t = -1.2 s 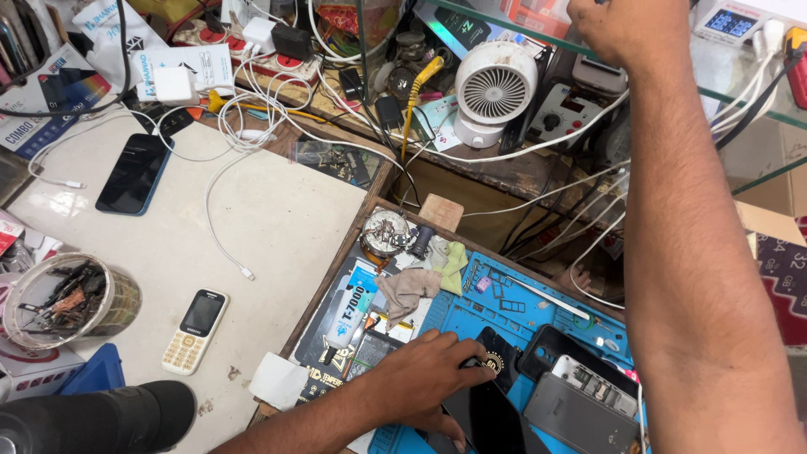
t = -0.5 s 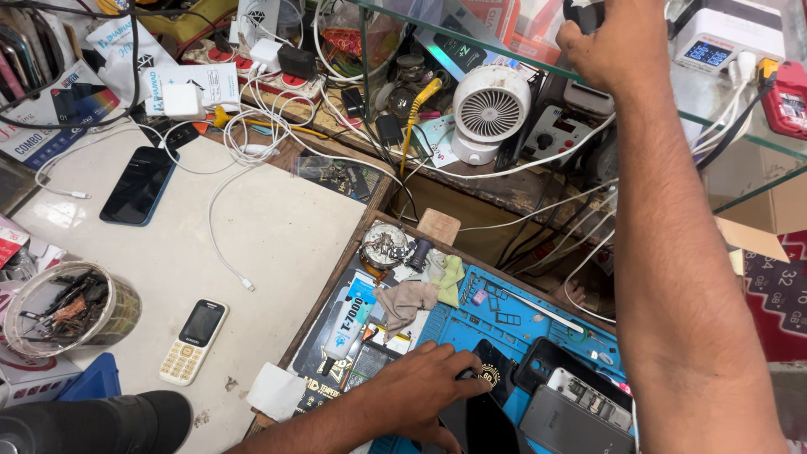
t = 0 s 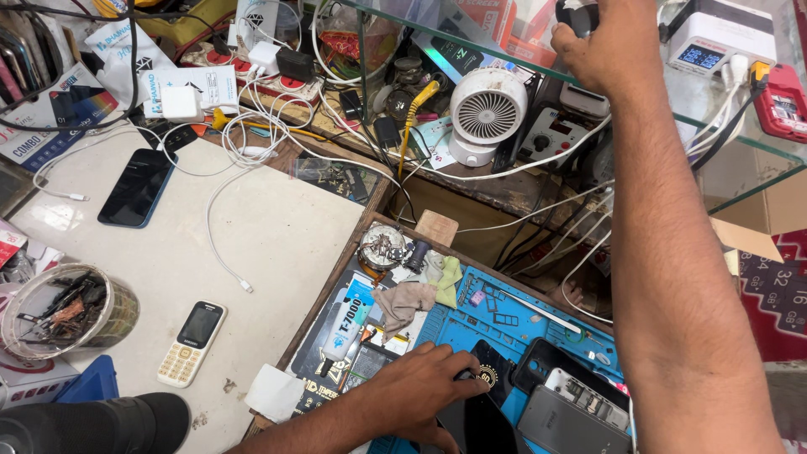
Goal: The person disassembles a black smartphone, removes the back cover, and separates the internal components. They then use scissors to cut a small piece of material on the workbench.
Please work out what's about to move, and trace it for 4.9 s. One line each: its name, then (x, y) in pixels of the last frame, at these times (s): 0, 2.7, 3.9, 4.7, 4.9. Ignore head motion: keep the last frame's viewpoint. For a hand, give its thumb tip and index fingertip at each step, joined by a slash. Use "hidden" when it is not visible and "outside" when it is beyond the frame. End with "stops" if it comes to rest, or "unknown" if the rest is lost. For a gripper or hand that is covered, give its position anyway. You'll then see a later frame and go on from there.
black smartphone: (484, 426) outside (467, 438) stops
left hand: outside/(482, 388) outside/(494, 400) outside/(464, 382) outside/(459, 375) outside/(459, 374)

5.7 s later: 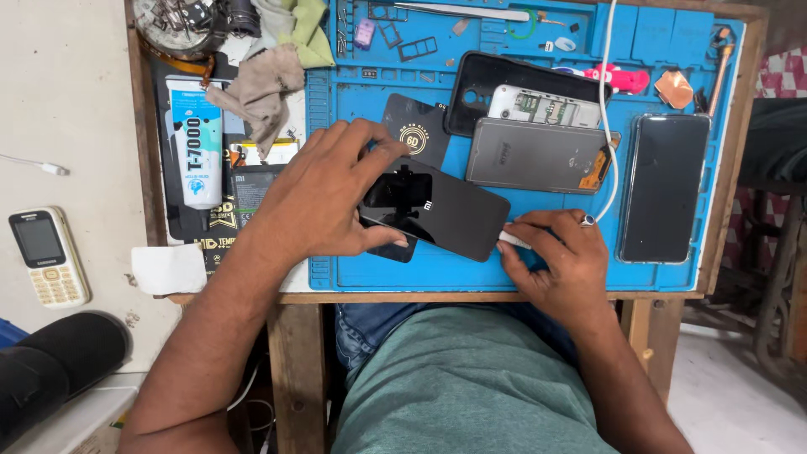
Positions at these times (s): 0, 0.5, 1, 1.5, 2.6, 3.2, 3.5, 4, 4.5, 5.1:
black smartphone: (429, 207) (434, 226) (437, 220) (438, 223) (448, 228) (450, 243) (448, 245) (456, 246) (439, 242) (436, 244)
white charging cable: (604, 82) (591, 119) (598, 120) (602, 126) (603, 102) (602, 104) (600, 105) (607, 108) (589, 103) (582, 106)
left hand: (398, 245)/(400, 150) (402, 266)/(406, 174) (399, 255)/(408, 169) (400, 256)/(410, 168) (428, 225)/(423, 202) (429, 243)/(423, 229) (430, 247)/(424, 239) (431, 246)/(425, 234) (424, 248)/(426, 235) (422, 247)/(424, 233)
right hand: (501, 242)/(510, 227) (502, 260)/(511, 248) (507, 253)/(511, 247) (512, 256)/(519, 254) (475, 270)/(508, 232) (487, 270)/(503, 252) (464, 264)/(472, 252) (476, 265)/(491, 247) (453, 255)/(437, 239) (444, 254)/(444, 247)

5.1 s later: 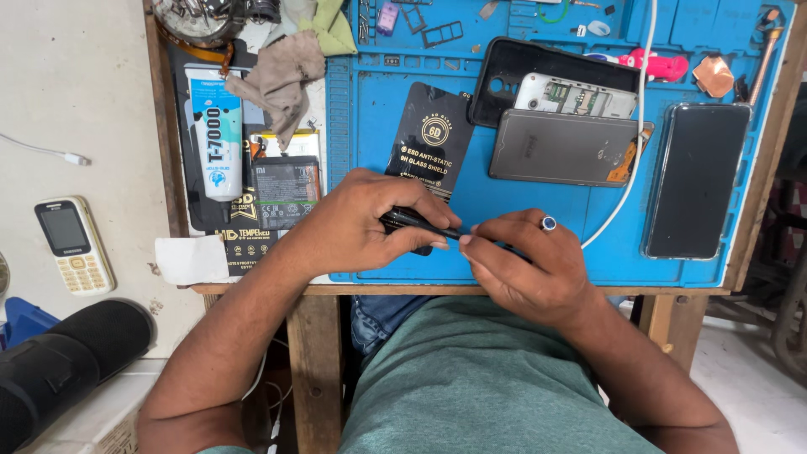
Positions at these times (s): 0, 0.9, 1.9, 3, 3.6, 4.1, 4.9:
black smartphone: (456, 236) (451, 234) (451, 228) (452, 226) (455, 225) (450, 192) (463, 209)
white charging cable: (643, 82) (640, 85) (643, 86) (647, 82) (653, 81) (662, 87) (662, 87)
left hand: (441, 241)/(443, 224) (439, 239)/(446, 222) (438, 240)/(431, 214) (423, 231)/(434, 227) (423, 236)/(436, 222) (476, 283)/(404, 114) (489, 282)/(438, 133)
right hand: (464, 244)/(466, 240) (469, 242)/(458, 237) (474, 238)/(467, 234) (470, 235)/(467, 232) (472, 235)/(466, 224) (473, 233)/(493, 193) (505, 197)/(474, 120)

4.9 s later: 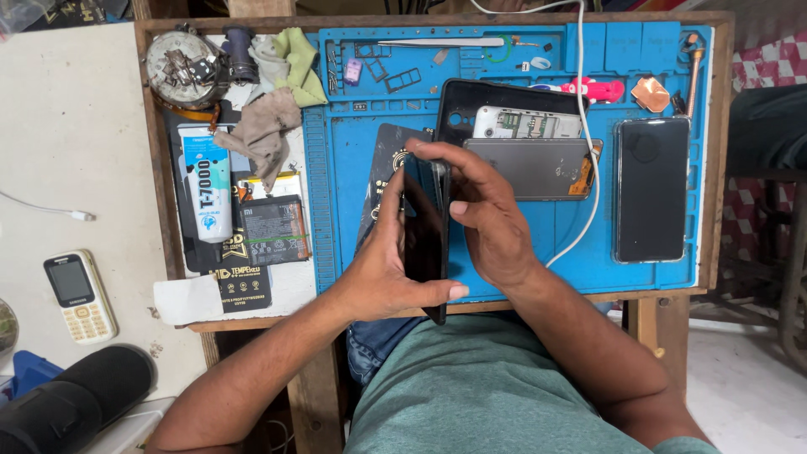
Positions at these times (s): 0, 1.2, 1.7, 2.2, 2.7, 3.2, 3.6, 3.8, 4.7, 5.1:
right hand: (460, 215)/(425, 151) (458, 222)/(427, 164) (455, 232)/(426, 161) (459, 232)/(429, 167) (458, 217)/(426, 166) (461, 214)/(426, 167) (449, 233)/(418, 148) stops

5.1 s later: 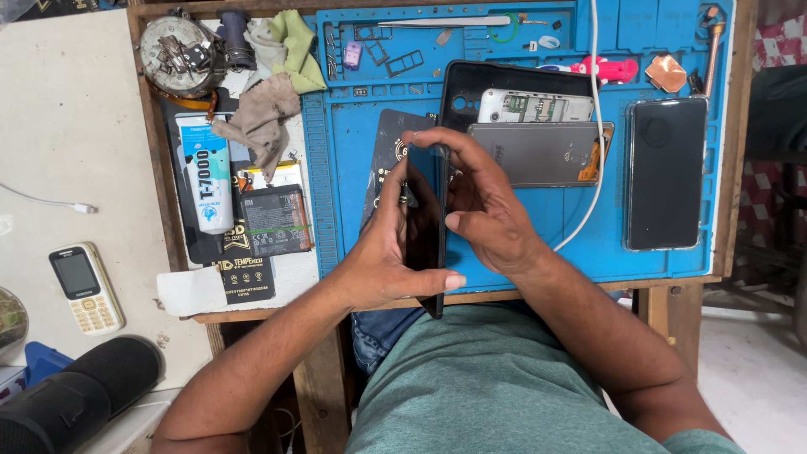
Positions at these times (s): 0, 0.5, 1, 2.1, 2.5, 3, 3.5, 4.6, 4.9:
black smartphone: (426, 224) (427, 225) (428, 225) (428, 230) (430, 216) (443, 197) (433, 223) (443, 238) (448, 235)
left hand: (456, 281)/(409, 157) (458, 280)/(407, 156) (459, 280)/(409, 154) (457, 282)/(420, 155) (465, 277)/(407, 145) (412, 214)/(420, 179) (416, 244)/(424, 212) (429, 254)/(425, 240) (431, 252)/(427, 243)
right hand: (452, 224)/(422, 138) (454, 224)/(423, 139) (458, 224)/(425, 139) (446, 221)/(429, 140) (467, 222)/(443, 130) (465, 215)/(459, 181) (467, 230)/(476, 190) (459, 244)/(468, 230) (461, 245)/(470, 231)

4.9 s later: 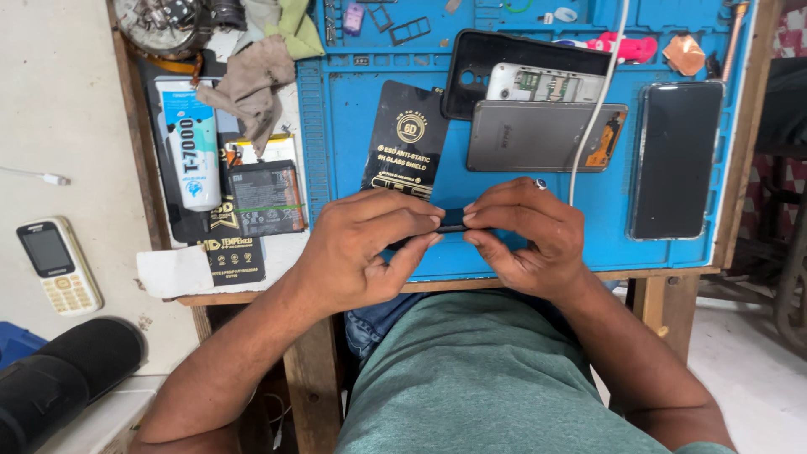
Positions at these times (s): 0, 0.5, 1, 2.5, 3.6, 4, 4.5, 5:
black smartphone: (451, 223) (448, 222) (451, 215) (428, 248) (427, 196) (498, 194) (494, 180) (462, 202)
left hand: (434, 241)/(430, 232) (430, 238)/(427, 224) (405, 234)/(414, 215) (425, 273)/(419, 244) (385, 214)/(383, 176) (423, 205)/(440, 170) (446, 231)/(464, 203) (468, 287)/(462, 208)
right hand: (464, 234)/(474, 219) (499, 227)/(510, 207) (532, 208)/(538, 201) (494, 242)/(496, 205) (466, 227)/(474, 198) (584, 281)/(553, 91) (514, 213)/(566, 66) (494, 222)/(488, 93)

